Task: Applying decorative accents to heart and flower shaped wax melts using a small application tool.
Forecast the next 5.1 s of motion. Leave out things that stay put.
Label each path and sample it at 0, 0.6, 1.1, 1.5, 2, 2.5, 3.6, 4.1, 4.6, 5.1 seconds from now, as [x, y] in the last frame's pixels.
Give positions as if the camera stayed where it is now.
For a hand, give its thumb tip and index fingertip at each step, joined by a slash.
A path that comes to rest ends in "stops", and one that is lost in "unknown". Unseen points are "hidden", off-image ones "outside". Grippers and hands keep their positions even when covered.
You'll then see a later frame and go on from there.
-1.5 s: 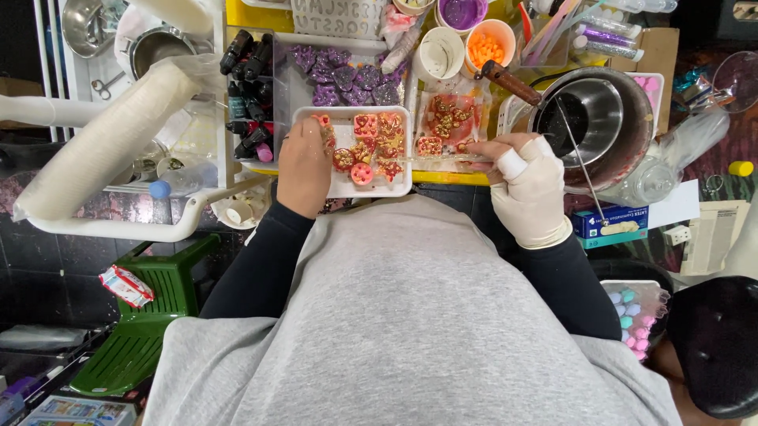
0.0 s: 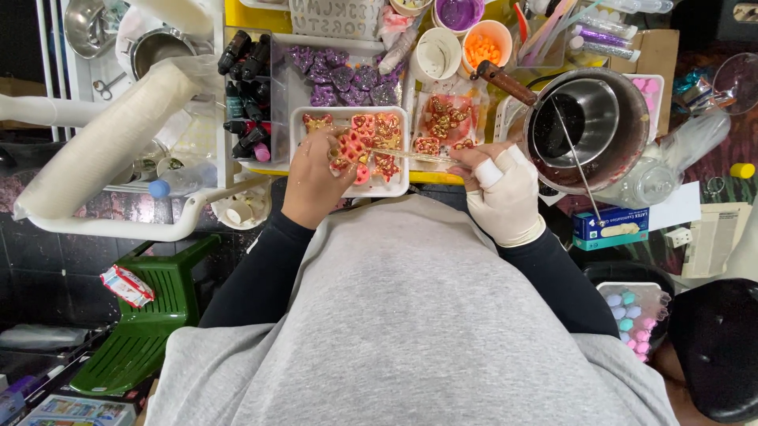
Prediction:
left hand: [353, 166]/[334, 147] [361, 164]/[340, 147] [363, 164]/[338, 149] [363, 162]/[338, 149] [364, 162]/[341, 150] [368, 163]/[350, 130] [365, 163]/[344, 142] [365, 161]/[342, 147] [366, 158]/[348, 122] [367, 156]/[346, 123]
right hand: [455, 166]/[457, 153] [461, 173]/[453, 159] [463, 171]/[455, 157] [466, 166]/[466, 155] [466, 168]/[462, 155] [469, 168]/[468, 157] [471, 166]/[455, 149] [473, 168]/[458, 152] [463, 164]/[460, 151] [469, 167]/[467, 158]

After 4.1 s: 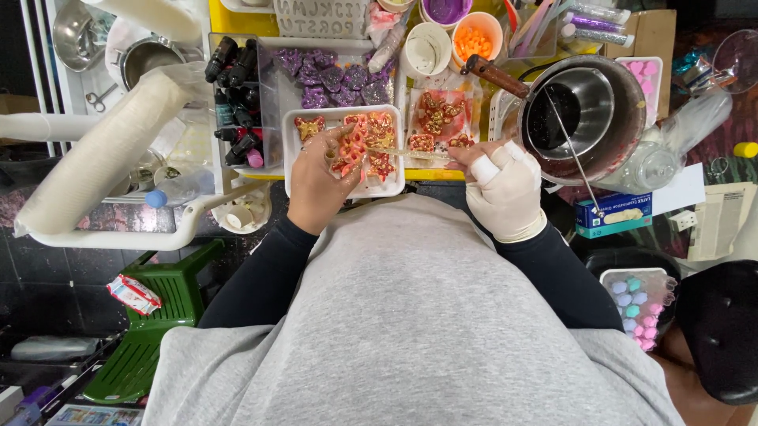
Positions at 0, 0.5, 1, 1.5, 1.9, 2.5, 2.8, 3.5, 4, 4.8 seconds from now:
left hand: [363, 163]/[339, 151] [363, 160]/[344, 125] [364, 159]/[342, 127] [365, 158]/[341, 130] [363, 162]/[338, 148] [364, 162]/[339, 149] [365, 163]/[345, 133] [364, 164]/[338, 154] [365, 162]/[343, 129] [360, 161]/[337, 152]
right hand: [470, 166]/[454, 151] [459, 163]/[456, 150] [466, 165]/[463, 156] [463, 165]/[464, 155] [457, 159]/[460, 147] [460, 167]/[454, 157] [456, 173]/[449, 159] [454, 163]/[451, 151] [453, 167]/[454, 154] [457, 174]/[453, 162]

